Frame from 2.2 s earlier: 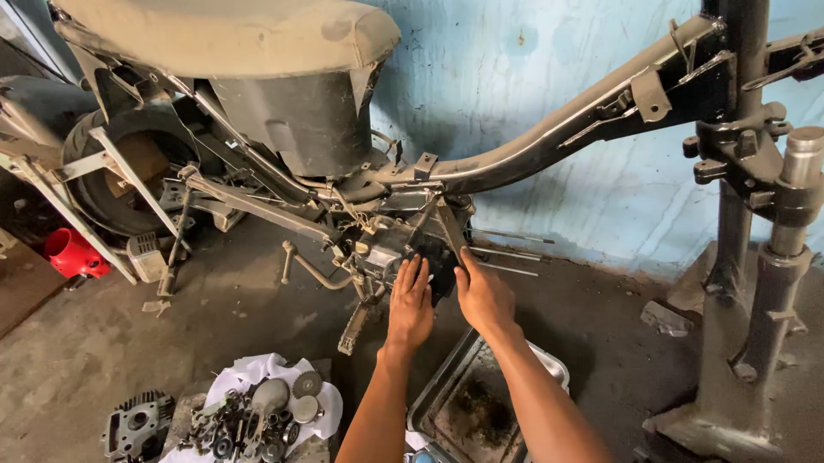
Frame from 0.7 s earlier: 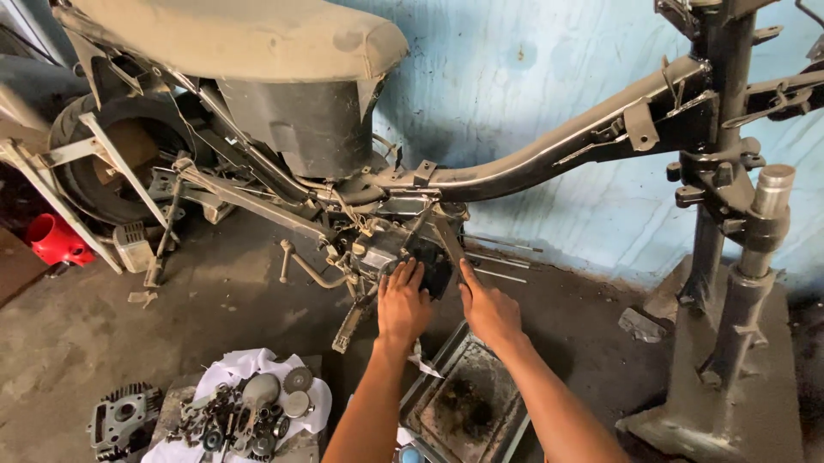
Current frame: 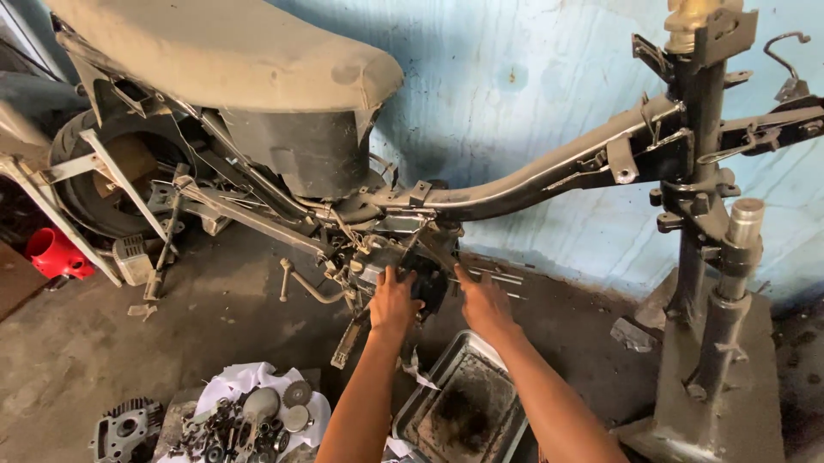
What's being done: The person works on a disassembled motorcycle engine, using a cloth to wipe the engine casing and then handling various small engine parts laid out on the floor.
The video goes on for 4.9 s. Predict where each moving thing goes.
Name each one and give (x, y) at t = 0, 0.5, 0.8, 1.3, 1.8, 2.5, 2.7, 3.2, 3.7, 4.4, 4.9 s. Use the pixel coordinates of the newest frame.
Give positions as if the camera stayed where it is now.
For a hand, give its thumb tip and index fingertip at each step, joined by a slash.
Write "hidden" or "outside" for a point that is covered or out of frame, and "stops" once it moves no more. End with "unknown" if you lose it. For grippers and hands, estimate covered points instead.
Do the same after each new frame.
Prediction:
long flat wooden-handled wire brush: (445, 256) (439, 249) (443, 251) (438, 249) (450, 254) (443, 256) (433, 249) (433, 250) (440, 240) (438, 237) (445, 244)
left hand: (422, 308)/(411, 276) (413, 297)/(404, 270) (409, 297)/(400, 275) (413, 300)/(403, 276) (412, 297)/(403, 265) stops
right hand: (465, 298)/(456, 269) (465, 280)/(454, 260) (475, 282)/(459, 257) (470, 275)/(453, 256) (487, 281)/(467, 257) (475, 285)/(459, 264) (465, 279)/(450, 258) (465, 283)/(448, 258) (461, 270)/(450, 250) (458, 274)/(446, 238) (469, 276)/(457, 255)

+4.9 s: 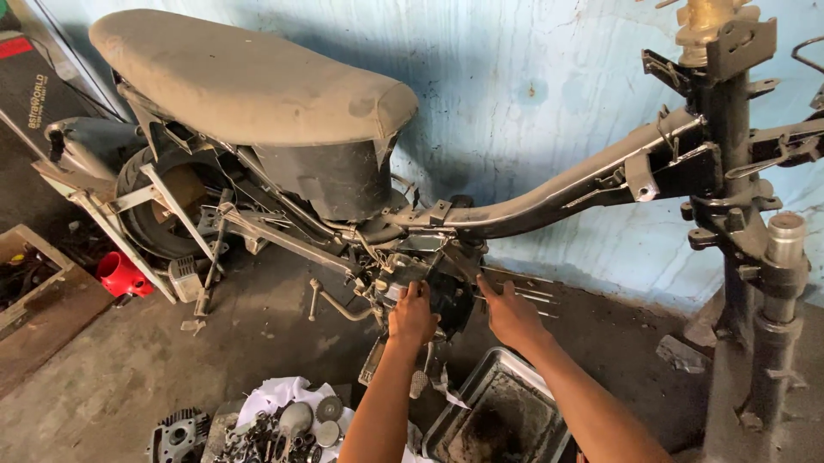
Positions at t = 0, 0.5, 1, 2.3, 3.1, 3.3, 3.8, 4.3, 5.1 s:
left hand: (436, 320)/(422, 288) (435, 319)/(422, 286) (438, 320)/(424, 286) (455, 285)/(427, 284) (437, 317)/(422, 285) stops
right hand: (493, 301)/(481, 278) (482, 288)/(472, 266) (498, 291)/(483, 270) (472, 293)/(469, 265) (475, 302)/(470, 278) (469, 294)/(466, 269) (487, 319)/(479, 293) (481, 306)/(472, 281) (485, 302)/(476, 280)

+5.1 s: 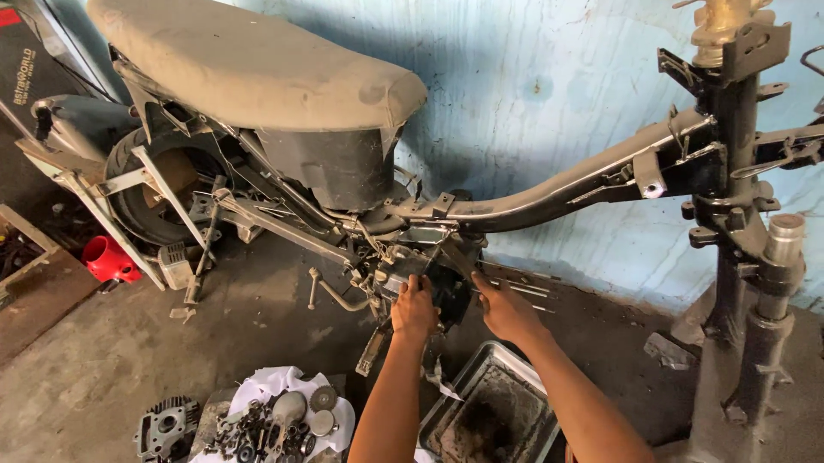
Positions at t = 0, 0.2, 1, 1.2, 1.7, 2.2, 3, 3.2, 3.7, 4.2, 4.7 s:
right hand: (485, 294)/(475, 271) (499, 305)/(488, 280) (498, 305)/(486, 283) (483, 302)/(471, 274) (500, 307)/(484, 280) (470, 293)/(467, 268) (471, 288)/(465, 263) (487, 301)/(479, 274) (474, 279)/(467, 256) (498, 300)/(487, 273) (494, 287)/(481, 262)

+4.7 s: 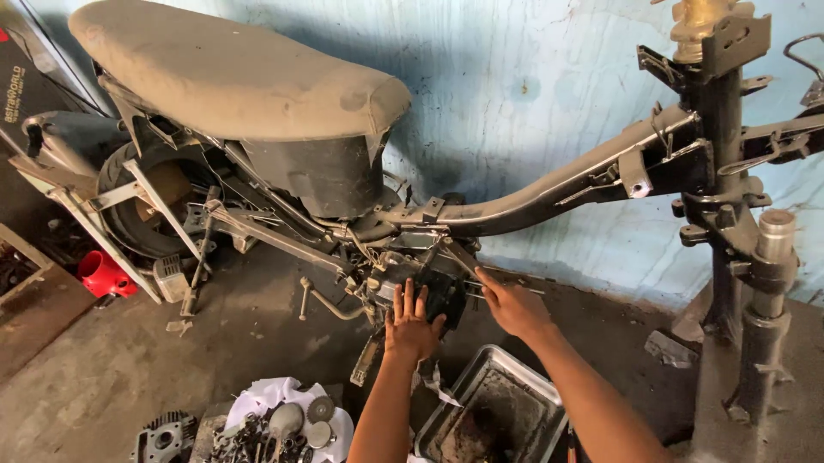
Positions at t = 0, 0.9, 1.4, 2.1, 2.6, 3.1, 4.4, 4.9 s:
long flat wooden-handled wire brush: (466, 261) (475, 282) (470, 267) (459, 266) (457, 276) (454, 273) (468, 265) (475, 273)
right hand: (489, 292)/(475, 267) (482, 327)/(483, 297) (483, 307)/(472, 281) (472, 285)/(471, 270) (481, 298)/(471, 278) (476, 307)/(461, 283) (474, 301)/(474, 275) (480, 313)/(482, 286)

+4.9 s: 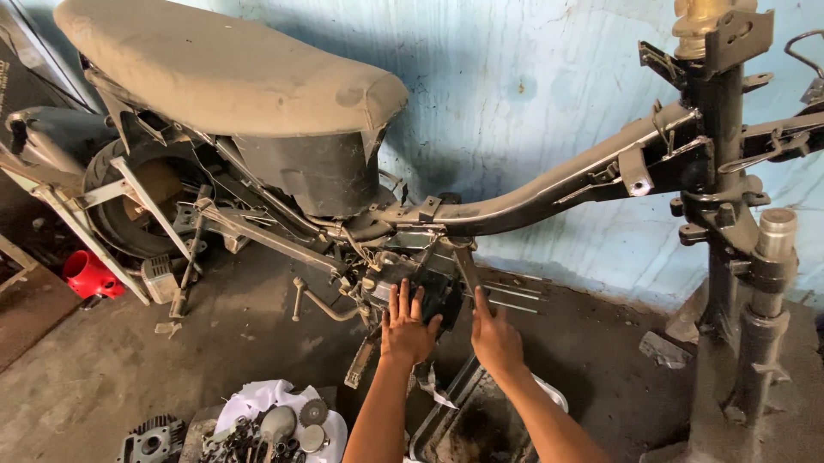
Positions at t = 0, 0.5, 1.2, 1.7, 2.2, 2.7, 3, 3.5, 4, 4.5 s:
long flat wooden-handled wire brush: (470, 274) (464, 292) (464, 294) (468, 284) (471, 285) (466, 295) (467, 283) (463, 298) (464, 293) (465, 314)
right hand: (475, 314)/(477, 286) (461, 340)/(470, 312) (457, 342)/(468, 314) (460, 325)/(472, 299) (464, 326)/(475, 299) (459, 344)/(469, 316) (461, 324)/(471, 298) (453, 346)/(466, 320) (454, 339)/(469, 312) (453, 356)/(467, 332)

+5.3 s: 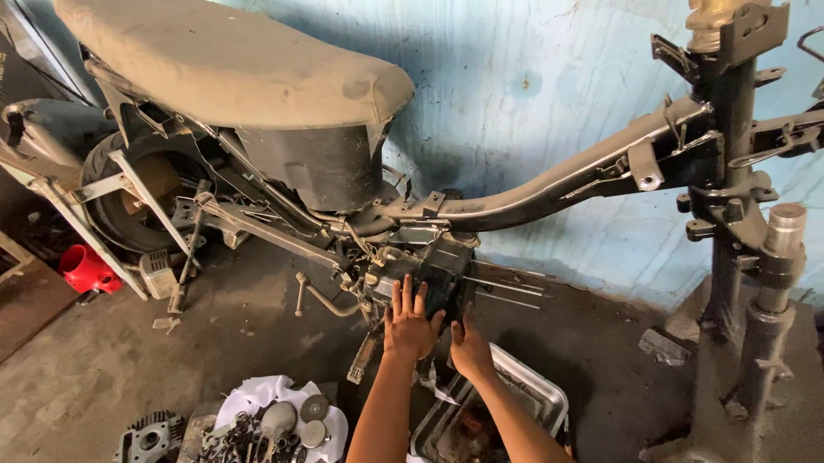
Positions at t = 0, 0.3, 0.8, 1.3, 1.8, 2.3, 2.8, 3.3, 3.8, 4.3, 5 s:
long flat wooden-handled wire brush: (465, 293) (464, 309) (477, 306) (464, 311) (472, 308) (468, 307) (465, 308) (465, 316) (473, 312) (467, 310) (462, 306)
left hand: (441, 314)/(419, 284) (439, 313)/(418, 284) (441, 363)/(423, 328) (415, 386)/(413, 377) (413, 388)/(420, 374) (404, 397)/(415, 376) (406, 392)/(412, 372) (405, 393)/(410, 370) (438, 354)/(424, 319) (436, 355)/(427, 310) (435, 356)/(425, 309)
right hand: (454, 327)/(468, 305) (453, 348)/(465, 325) (474, 338)/(486, 316) (456, 357)/(468, 332) (464, 344)/(474, 324) (456, 339)/(470, 322) (455, 347)/(469, 325) (456, 363)/(468, 338) (475, 341)/(464, 353) (460, 347)/(472, 328) (455, 340)/(465, 322)

